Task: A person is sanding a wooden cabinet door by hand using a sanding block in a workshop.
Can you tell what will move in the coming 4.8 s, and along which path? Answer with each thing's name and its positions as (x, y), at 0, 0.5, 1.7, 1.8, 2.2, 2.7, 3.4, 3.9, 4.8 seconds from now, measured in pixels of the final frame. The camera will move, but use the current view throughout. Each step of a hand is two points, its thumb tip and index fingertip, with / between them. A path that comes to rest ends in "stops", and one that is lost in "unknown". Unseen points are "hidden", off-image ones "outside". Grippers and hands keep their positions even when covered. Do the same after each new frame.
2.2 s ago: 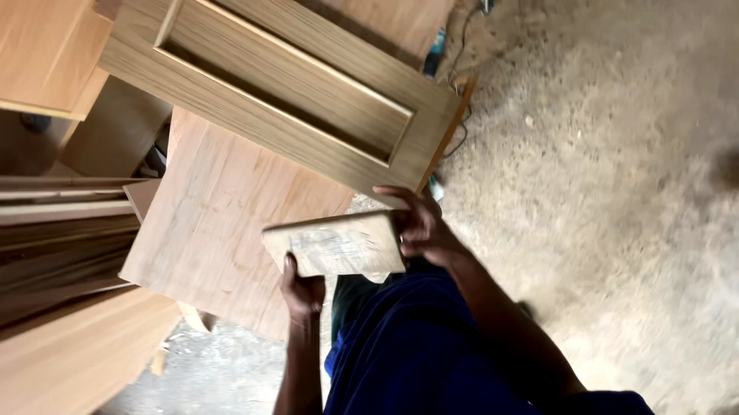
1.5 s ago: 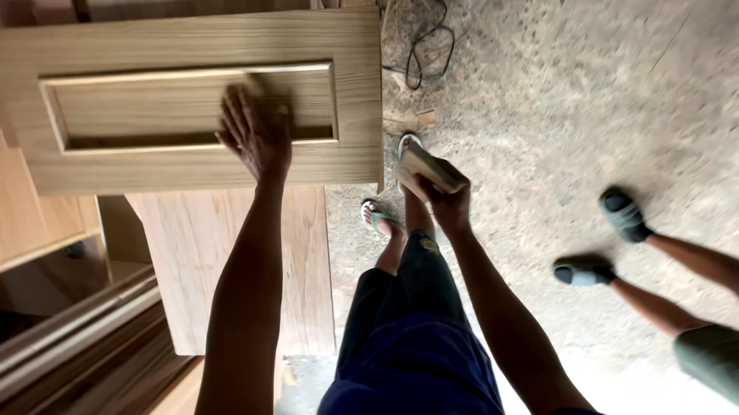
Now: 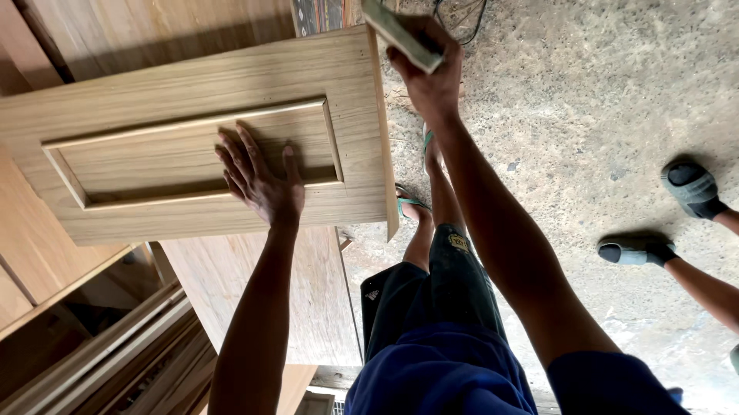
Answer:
rectangular wooden sanding block: (402, 33) (418, 149) (414, 172) (403, 96) (400, 68) (425, 136) (415, 75) (428, 178) (430, 196)
left hand: (288, 147)/(237, 131) (289, 148)/(239, 132) (228, 181)/(182, 207) (228, 181)/(180, 206) (230, 183)/(183, 208) (236, 183)/(187, 201) (229, 184)/(185, 204) (235, 181)/(188, 198) (231, 177)/(188, 197)
right hand: (388, 55)/(396, 32) (402, 152)/(409, 132) (396, 161)/(400, 139) (388, 105)/(393, 80) (385, 77)/(388, 54) (395, 143)/(411, 129) (401, 86)/(410, 50) (414, 188)/(414, 177) (413, 189)/(421, 180)

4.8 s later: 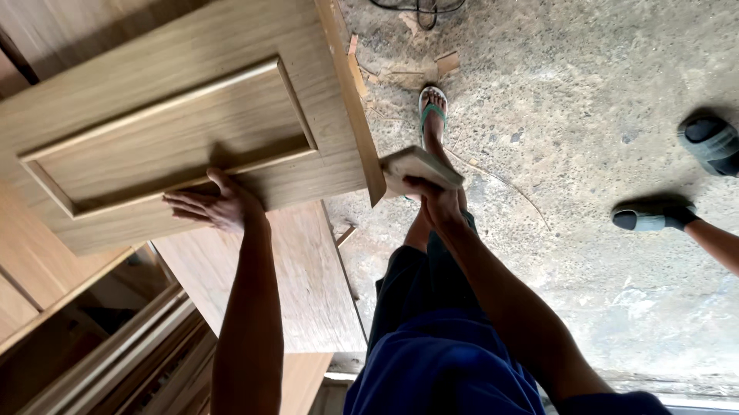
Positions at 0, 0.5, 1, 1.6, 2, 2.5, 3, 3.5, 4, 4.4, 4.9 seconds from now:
rectangular wooden sanding block: (419, 172) (432, 202) (373, 11) (367, 1) (401, 96) (397, 134) (361, 22) (391, 109) (386, 129) (350, 5) outside
right hand: (401, 165)/(408, 156) (427, 207)/(436, 188) (362, 32)/(374, 9) (350, 16)/outside (399, 112)/(399, 96) (379, 138)/(379, 116) (358, 62)/(370, 26) (378, 107)/(381, 93) (353, 119)/(352, 119) (330, 63)/(340, 54) (318, 8)/outside

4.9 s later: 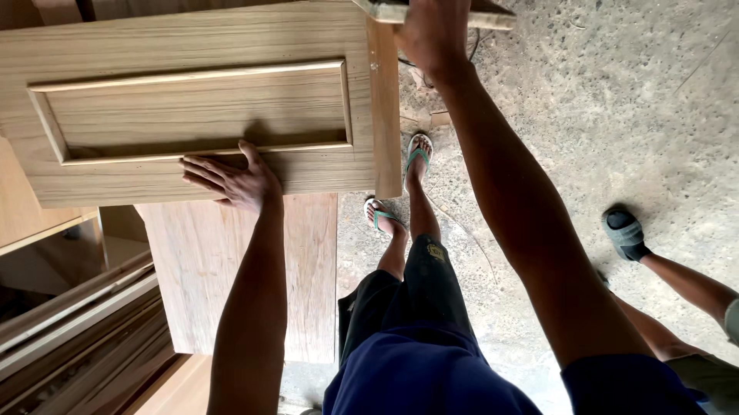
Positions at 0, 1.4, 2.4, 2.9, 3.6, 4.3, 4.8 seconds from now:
rectangular wooden sanding block: (432, 12) (438, 193) (431, 22) (440, 204) (442, 14) (437, 126) (426, 2)
right hand: (400, 26)/(400, 14) (403, 192)/(396, 185) (398, 37)/(393, 16) (413, 216)/(404, 204) (413, 35)/(411, 22) (407, 140)/(414, 108) (412, 34)/(422, 17)

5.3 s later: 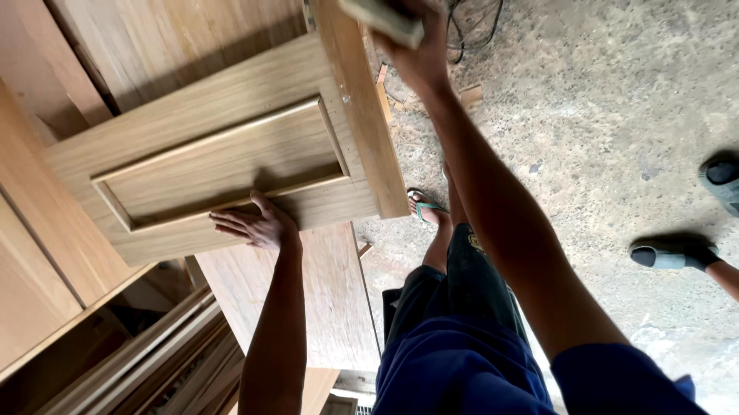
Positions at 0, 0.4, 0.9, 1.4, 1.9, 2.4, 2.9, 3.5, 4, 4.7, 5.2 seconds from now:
rectangular wooden sanding block: (383, 16) (403, 41) (419, 119) (412, 85) (398, 30) (425, 305) (389, 244) (373, 146) (369, 126) (353, 55) (356, 62)
left hand: (249, 190)/(212, 212) (251, 187)/(213, 211) (254, 188)/(218, 209) (256, 187)/(220, 208) (257, 186)/(217, 209) (344, 247)/(307, 232) (336, 233)/(334, 231) (233, 189)/(200, 219) (232, 189)/(201, 213) (241, 193)/(204, 211) (241, 192)/(206, 210)
right hand: (370, 43)/(387, 10) (386, 73)/(401, 41) (409, 157)/(416, 142) (395, 109)/(403, 96) (391, 74)/(390, 73) (411, 304)/(424, 256) (367, 262)/(376, 199) (345, 128)/(372, 70) (341, 123)/(369, 59) (325, 68)/(350, 20) (336, 84)/(364, 28)

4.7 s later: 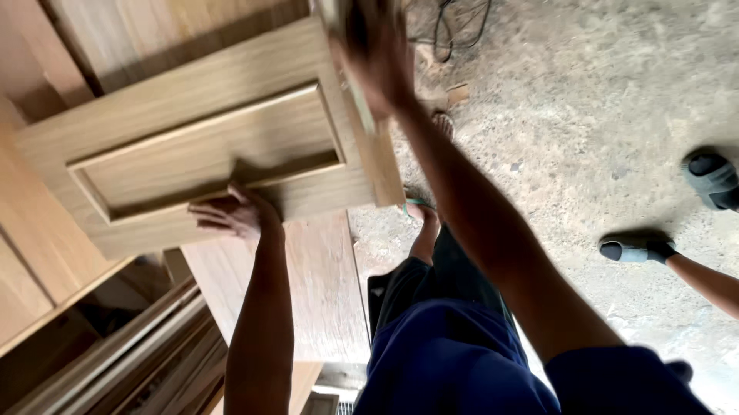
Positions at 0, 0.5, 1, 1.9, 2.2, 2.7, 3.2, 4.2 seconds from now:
rectangular wooden sanding block: (361, 48) (365, 56) (370, 62) (380, 117) (390, 141) (369, 86) (371, 84) (378, 116)
right hand: (333, 60)/(360, 13) (344, 76)/(375, 23) (350, 45)/(366, 35) (356, 110)/(385, 62) (363, 134)/(391, 99) (341, 102)/(374, 44) (348, 97)/(374, 40) (357, 123)/(382, 75)

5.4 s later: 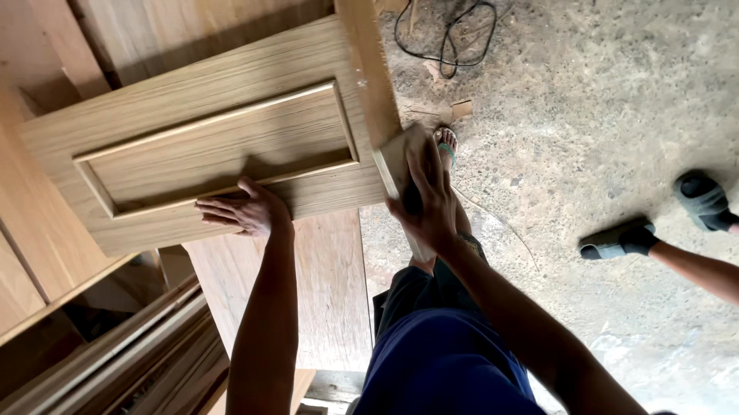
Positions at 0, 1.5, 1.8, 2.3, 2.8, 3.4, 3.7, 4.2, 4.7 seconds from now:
rectangular wooden sanding block: (411, 190) (420, 185) (387, 73) (385, 74) (375, 50) (376, 54) (414, 184) (407, 170) (398, 124)
right hand: (377, 174)/(401, 119) (391, 168)/(417, 116) (367, 96)/(399, 48) (359, 81)/(393, 36) (350, 35)/(382, 39) (345, 25)/(382, 35) (380, 169)/(408, 117) (372, 158)/(399, 102) (372, 132)/(404, 81)

